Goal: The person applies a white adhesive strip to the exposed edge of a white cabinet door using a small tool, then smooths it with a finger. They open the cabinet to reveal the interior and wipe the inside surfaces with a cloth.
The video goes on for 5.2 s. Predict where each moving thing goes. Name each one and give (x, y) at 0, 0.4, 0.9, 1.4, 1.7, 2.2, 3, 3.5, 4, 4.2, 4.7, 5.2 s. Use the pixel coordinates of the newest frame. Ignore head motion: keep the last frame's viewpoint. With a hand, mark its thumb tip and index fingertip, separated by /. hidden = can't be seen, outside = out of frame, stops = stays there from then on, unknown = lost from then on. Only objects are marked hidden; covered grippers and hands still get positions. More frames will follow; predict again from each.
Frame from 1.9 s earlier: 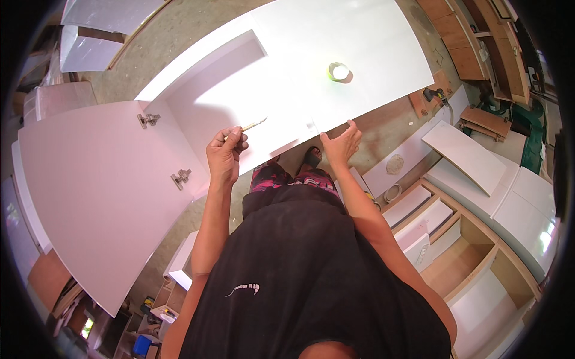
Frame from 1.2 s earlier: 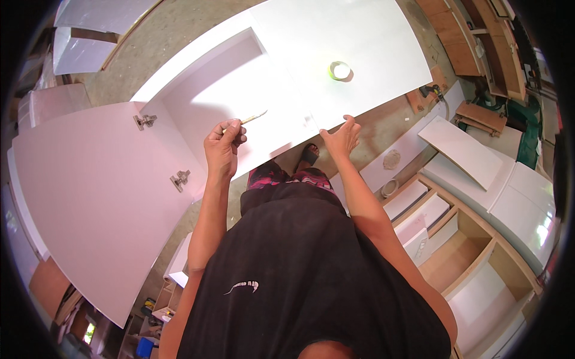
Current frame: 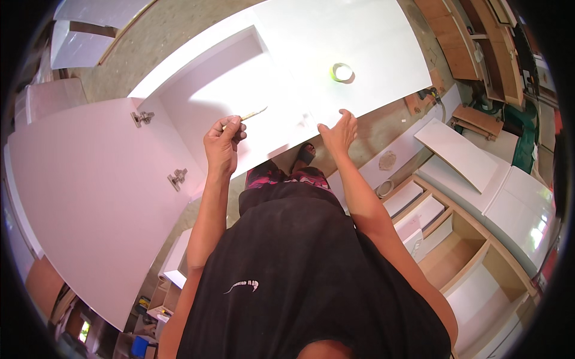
right hand: (322, 126)/(342, 111) (320, 122)/(340, 106) (319, 120)/(339, 104) (320, 120)/(338, 104) (318, 120)/(337, 104) stops

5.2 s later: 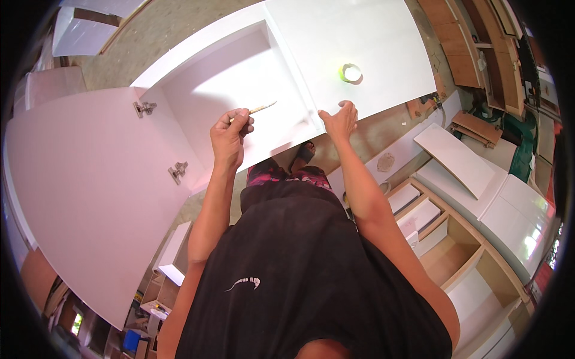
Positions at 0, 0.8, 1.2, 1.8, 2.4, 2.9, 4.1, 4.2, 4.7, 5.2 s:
small thin wooden applicator brush: (258, 109) (254, 112) (244, 88) (251, 13) (257, 15) (258, 14) (261, 19) (261, 15) (265, 20) (267, 23)
left hand: (243, 112)/(245, 112) (240, 114)/(242, 114) (232, 91)/(233, 92) (248, 19)/(247, 17) (251, 19)/(252, 16) (253, 19)/(254, 15) (254, 22)/(256, 19) (255, 20)/(256, 17) (258, 26)/(258, 24) (260, 30)/(261, 27)
right hand: (322, 113)/(341, 105) (310, 132)/(316, 109) (343, 172)/(345, 165) (346, 235)/(344, 239) (342, 231)/(341, 236) (342, 231)/(340, 235) (339, 232)/(337, 236) (339, 232)/(337, 237) (338, 234)/(336, 238) (337, 237)/(335, 241)

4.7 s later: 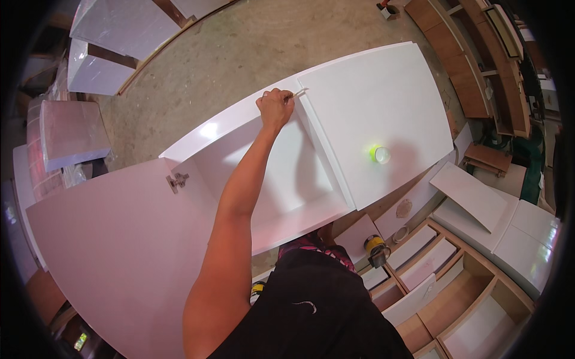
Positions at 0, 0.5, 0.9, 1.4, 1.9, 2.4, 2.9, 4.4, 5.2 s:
small thin wooden applicator brush: (296, 94) (299, 98) (305, 111) (307, 115) (311, 128) (318, 143) (322, 151) (332, 184) (334, 188)
left hand: (291, 101)/(290, 97) (293, 105)/(293, 101) (298, 116)/(298, 113) (301, 121)/(302, 118) (306, 134)/(307, 131) (314, 149)/(314, 146) (318, 158)/(318, 155) (329, 188)/(328, 185) (332, 194)/(330, 190)

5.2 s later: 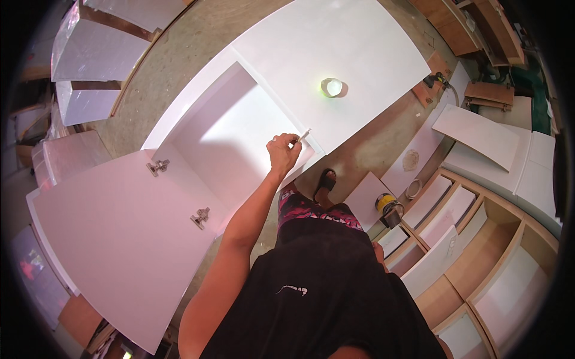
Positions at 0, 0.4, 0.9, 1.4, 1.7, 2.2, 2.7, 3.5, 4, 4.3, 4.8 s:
small thin wooden applicator brush: (300, 138) (304, 141) (314, 155) (314, 156) (315, 155) (316, 156) (309, 144) (297, 127) (256, 105) (277, 119) (249, 164)
left hand: (299, 145)/(297, 141) (302, 149)/(301, 145) (307, 158)/(309, 156) (310, 159)/(313, 156) (308, 159)/(311, 156) (308, 158)/(311, 155) (302, 148)/(304, 145) (288, 129)/(290, 127) (270, 104)/(267, 108) (295, 117)/(282, 122) (264, 162)/(262, 161)
right hand: (367, 244)/(369, 245) (369, 245)/(370, 245) (368, 242)/(371, 244) (368, 242)/(372, 244) (369, 242)/(373, 244) (370, 241)/(373, 243) (371, 241)/(374, 244) (371, 239)/(373, 241) (369, 235)/(372, 239) (372, 235)/(375, 239) (377, 216)/(381, 219)

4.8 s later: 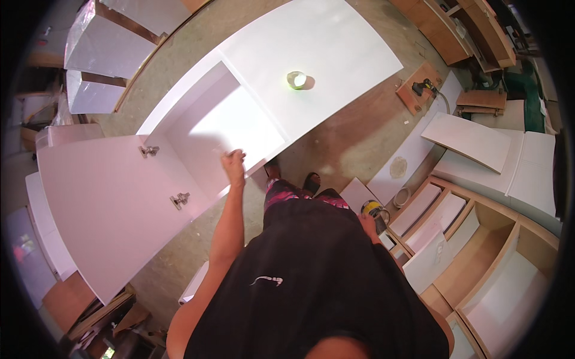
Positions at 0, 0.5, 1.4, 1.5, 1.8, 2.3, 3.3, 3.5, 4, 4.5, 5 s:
small thin wooden applicator brush: (226, 153) (208, 194) (216, 98) (216, 93) (222, 67) (223, 64) (224, 65) (230, 70) (231, 71) stops
left hand: (239, 151)/(237, 151) (217, 186)/(214, 195) (220, 107)/(217, 105) (220, 99)/(217, 97) (222, 72)/(221, 70) (222, 69)/(221, 67) (223, 71)/(223, 69) (226, 75)/(226, 74) (228, 76)/(227, 75) stops
right hand: (356, 214)/(360, 219) (350, 130)/(355, 126) (304, 104)/(311, 78) (303, 104)/(311, 78) (304, 101)/(314, 79) stops

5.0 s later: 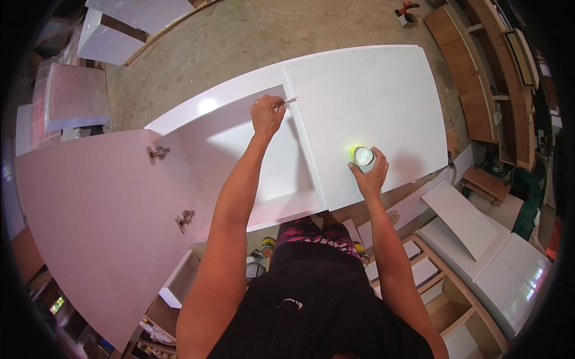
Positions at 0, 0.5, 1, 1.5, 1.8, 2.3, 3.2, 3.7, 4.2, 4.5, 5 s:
small thin wooden applicator brush: (287, 101) (288, 113) (306, 163) (365, 198) (383, 213) (374, 201) (339, 197) (291, 244) (290, 229) (261, 219) (255, 225)
small green cup of white paste: (362, 156) (361, 156) (358, 151) (365, 192) (382, 207) (385, 205) (345, 208) (300, 244) (295, 235) (267, 222) (262, 227)
left hand: (281, 105)/(280, 102) (284, 117)/(284, 114) (306, 167)/(304, 162) (363, 201)/(361, 198) (386, 216)/(381, 210) (326, 242)/(317, 241) (247, 235)/(245, 229) (306, 257)/(287, 228) (306, 240)/(290, 219) (281, 226)/(261, 208) (275, 231)/(253, 213)

